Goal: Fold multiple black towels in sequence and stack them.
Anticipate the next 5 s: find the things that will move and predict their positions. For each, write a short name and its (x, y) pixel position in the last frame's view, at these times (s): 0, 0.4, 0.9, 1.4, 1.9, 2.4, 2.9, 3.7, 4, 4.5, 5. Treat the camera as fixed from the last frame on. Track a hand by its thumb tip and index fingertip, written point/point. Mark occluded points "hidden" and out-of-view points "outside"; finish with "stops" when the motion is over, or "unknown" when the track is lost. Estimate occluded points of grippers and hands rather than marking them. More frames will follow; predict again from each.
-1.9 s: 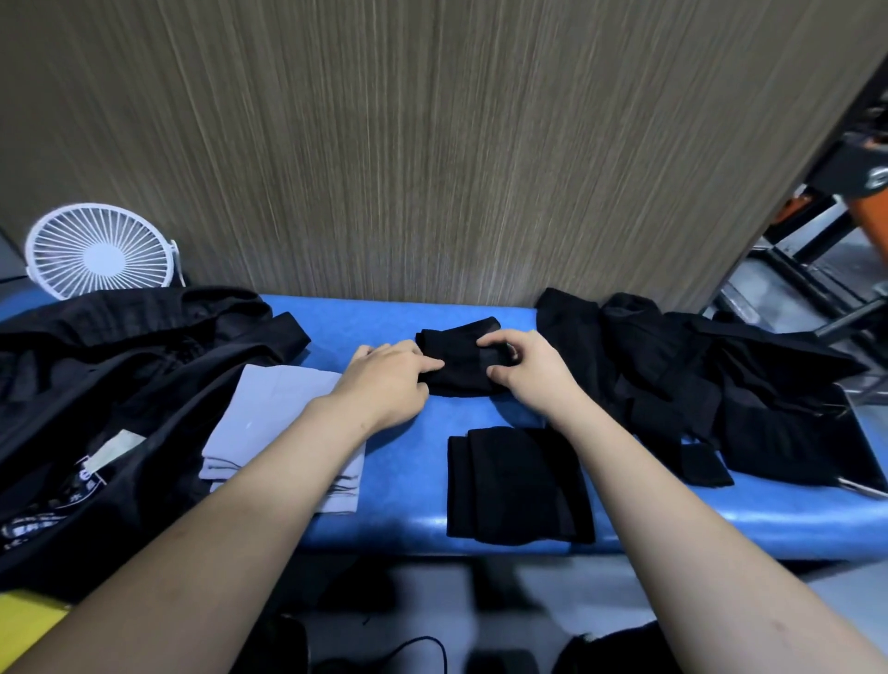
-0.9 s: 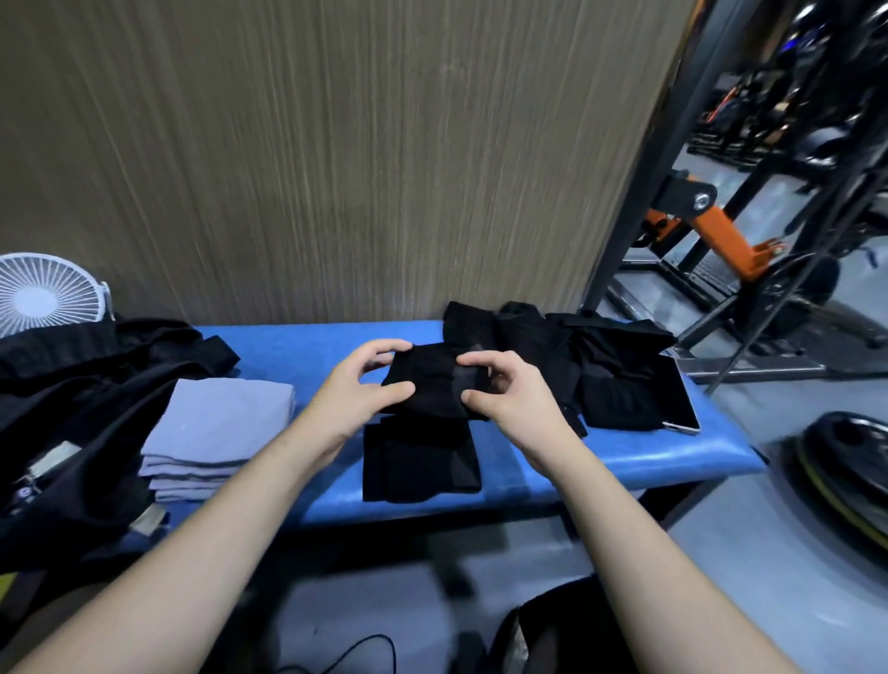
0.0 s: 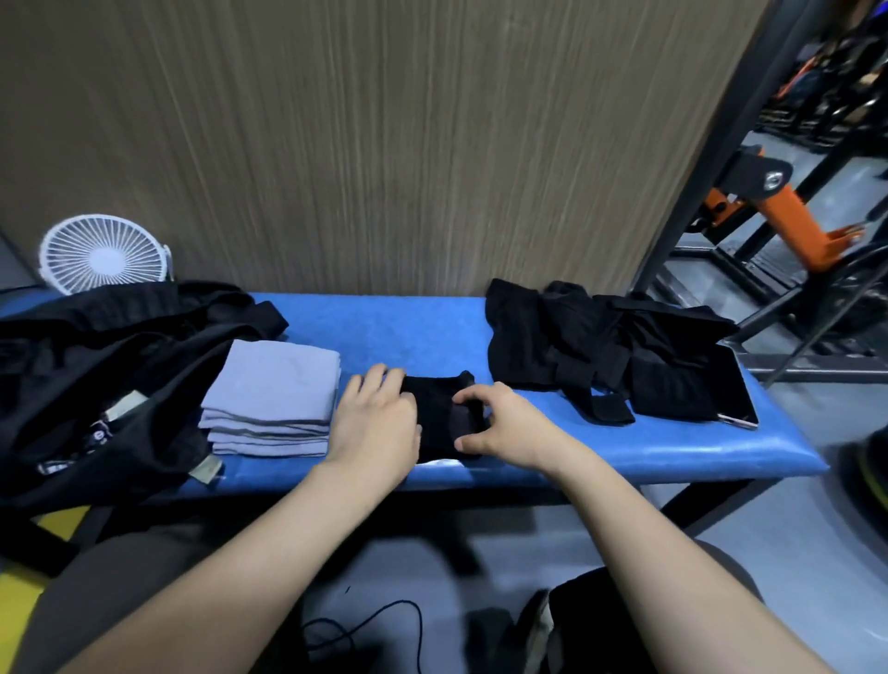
black cloth with grey ring: (437, 413) (396, 404) stops
black cloth with grey ring: (673, 379) (673, 379) (673, 379) (673, 379) (673, 379) (668, 377) (696, 385) (589, 317) (486, 275) (409, 333) (406, 333)
left hand: (414, 428)/(401, 409) (359, 421)/(375, 388) (468, 386)/(482, 365) (581, 400)/(586, 379) (645, 389)/(649, 364) (655, 372)/(656, 354) (666, 348)/(684, 354) (522, 281)/(530, 282) (422, 251)/(426, 251) (347, 314)/(358, 309) (349, 329)/(352, 323)
right hand: (457, 442)/(455, 397) (409, 430)/(410, 387) (551, 386)/(545, 373) (676, 418)/(690, 399) (664, 419)/(674, 395) (680, 393)/(679, 397) (743, 442)/(732, 403) (629, 337)/(623, 321) (561, 325)/(549, 308) (493, 341)/(473, 335) (488, 337)/(470, 327)

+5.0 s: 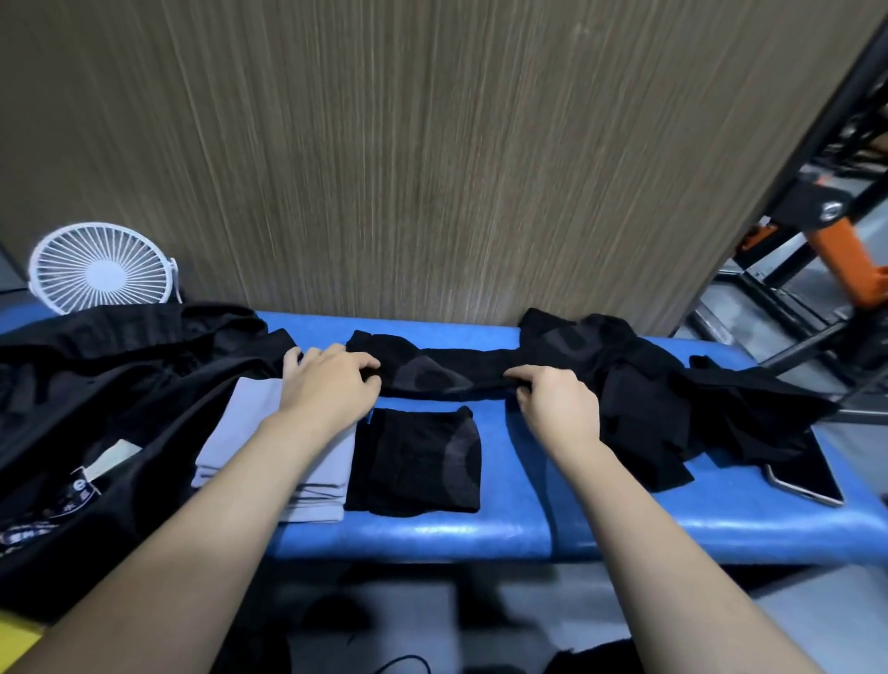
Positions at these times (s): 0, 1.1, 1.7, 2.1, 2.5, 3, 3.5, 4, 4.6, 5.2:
black cloth with grey ring: (437, 372) (449, 371) (435, 355) (440, 364) (442, 364) (444, 369) (473, 335) (444, 433) (434, 451) (437, 451)
left hand: (374, 368)/(376, 358) (413, 383)/(405, 378) (405, 382)/(404, 377) (428, 376)/(426, 361) (423, 375)/(421, 366) (419, 374)/(422, 367) (451, 351)/(464, 310) (408, 422)/(425, 409) (405, 437)/(409, 413) (423, 432)/(425, 410)
right hand: (529, 382)/(507, 368) (499, 359)/(491, 335) (418, 365)/(409, 371) (488, 367)/(475, 353) (476, 384)/(466, 360) (461, 392)/(445, 356) (490, 372)/(478, 319) (475, 439)/(461, 408) (468, 446)/(462, 400) (465, 448)/(456, 408)

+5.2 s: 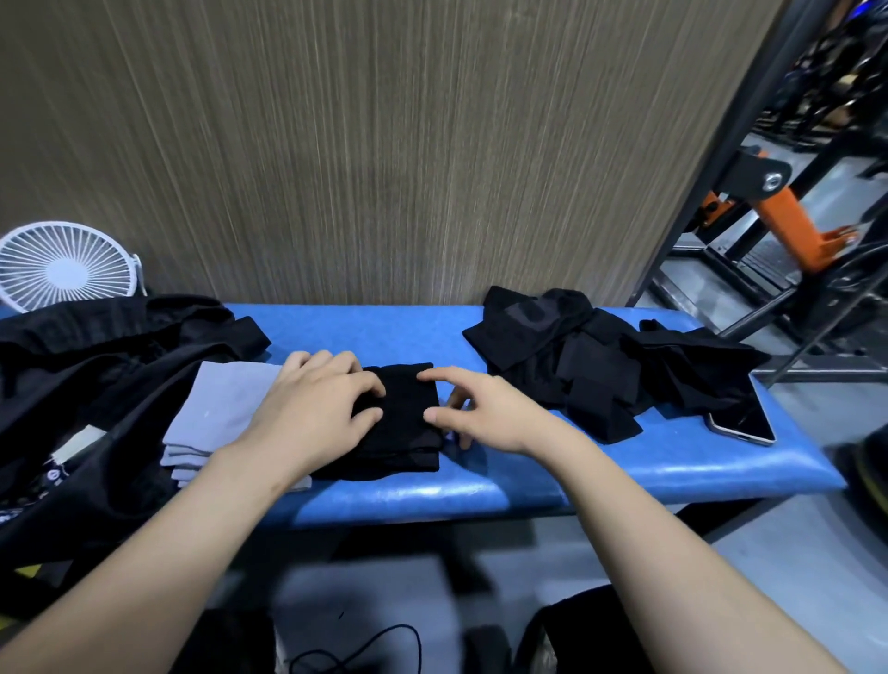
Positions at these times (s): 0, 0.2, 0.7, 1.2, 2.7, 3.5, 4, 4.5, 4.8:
black cloth with grey ring: (531, 320) (531, 320) (536, 313) (532, 309) (426, 377) (444, 392) (395, 401) (373, 397) (361, 399)
left hand: (386, 400)/(388, 381) (412, 374)/(411, 358) (516, 361)/(506, 327) (487, 319)/(493, 317) (336, 425)/(345, 418) (441, 437)/(444, 396) (388, 438)/(381, 411) (289, 424)/(297, 404) (266, 409)/(304, 377)
right hand: (426, 412)/(418, 378) (483, 375)/(481, 357) (568, 343)/(563, 320) (583, 306)/(563, 298) (527, 395)/(511, 374) (511, 424)/(492, 403) (423, 417)/(413, 394) (326, 449)/(332, 423) (314, 464)/(294, 437)

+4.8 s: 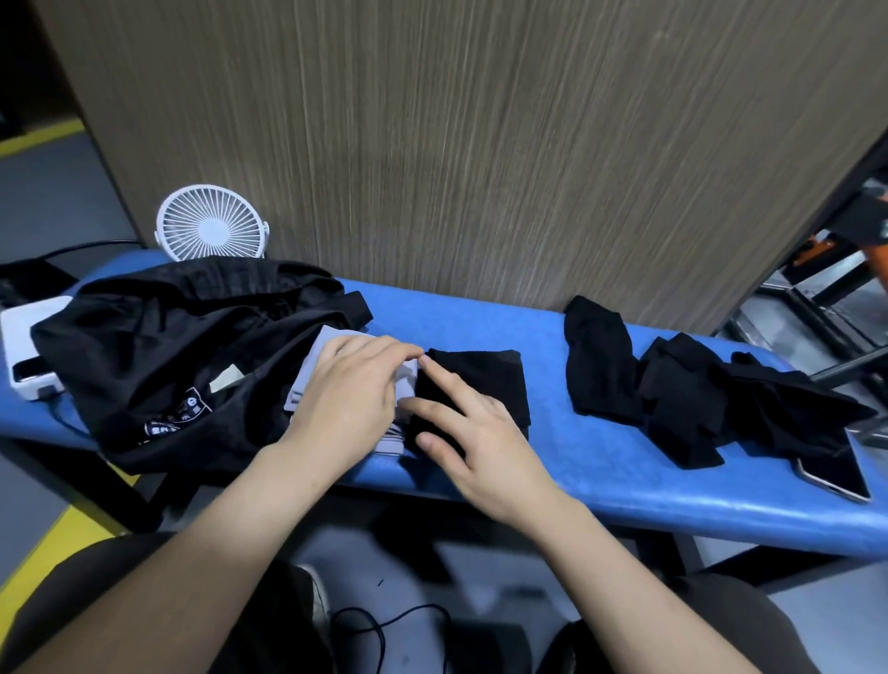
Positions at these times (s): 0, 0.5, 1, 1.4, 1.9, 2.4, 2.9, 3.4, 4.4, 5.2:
black cloth with grey ring: (472, 382) (480, 400) (489, 400) (497, 395) stops
black cloth with grey ring: (601, 361) (601, 361) (601, 361) (601, 361) (620, 352) (646, 358) (661, 348) (639, 337) (563, 353) (521, 338)
left hand: (383, 376)/(416, 354) (453, 382)/(465, 349) (452, 383)/(464, 350) (534, 359)/(529, 357) (558, 376)/(561, 361) (590, 401)/(578, 372) (599, 380)/(585, 356) (510, 339)/(546, 319) (478, 334)/(491, 329) (488, 346)/(484, 362)
right hand: (422, 433)/(403, 406) (500, 401)/(503, 361) (505, 399)/(510, 366) (588, 419)/(598, 398) (625, 433)/(615, 423) (654, 377)/(648, 334) (668, 375)/(643, 335) (703, 381)/(678, 338) (623, 370)/(615, 344) (533, 348)/(521, 311)

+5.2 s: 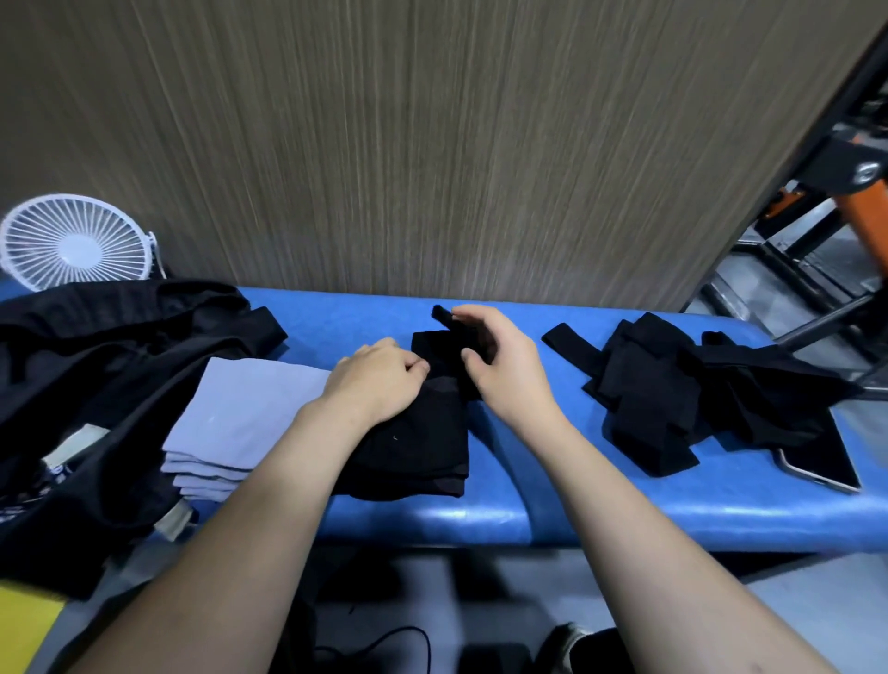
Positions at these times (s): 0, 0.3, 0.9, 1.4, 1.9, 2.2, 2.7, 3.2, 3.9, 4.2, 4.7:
black cloth with grey ring: (451, 350) (449, 349) (459, 358) (457, 349) (455, 313) (432, 357) (395, 430) (403, 437) (417, 442) (419, 433) (419, 433)
left hand: (424, 356)/(425, 373) (406, 358)/(415, 349) (422, 355)/(433, 359) (416, 355)/(429, 352) (436, 316)/(441, 275) (408, 357)/(422, 327) (377, 414)/(389, 389) (405, 426)/(401, 356) (416, 417)/(406, 354) (493, 391)/(479, 378) (611, 422)/(603, 393)
right hand: (476, 355)/(457, 313) (456, 361)/(436, 337) (492, 364)/(485, 340) (485, 367)/(460, 333) (474, 338)/(469, 282) (468, 371)/(454, 328) (439, 415)/(428, 388) (418, 426)/(422, 362) (437, 428)/(439, 373) (527, 417)/(528, 393) (761, 409)/(757, 393)

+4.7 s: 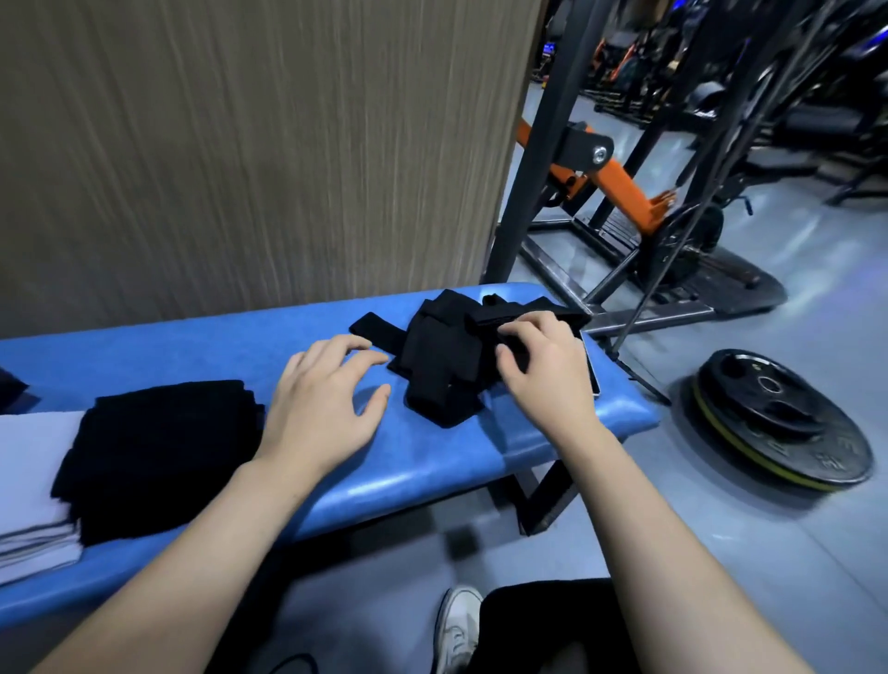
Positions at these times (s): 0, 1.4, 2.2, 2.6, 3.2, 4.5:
black cloth with grey ring: (520, 327) (510, 309) (364, 335) (322, 338) (257, 316) (233, 343)
left hand: (383, 387)/(382, 364) (423, 374)/(423, 346) (319, 311)/(347, 313) (241, 286)/(275, 286) (152, 308)/(133, 264) (174, 349)/(197, 338)
right hand: (506, 347)/(507, 335) (530, 299)/(525, 293) (386, 373)/(377, 317) (395, 374)/(388, 314) (354, 324)/(325, 294) (277, 350)/(243, 330)

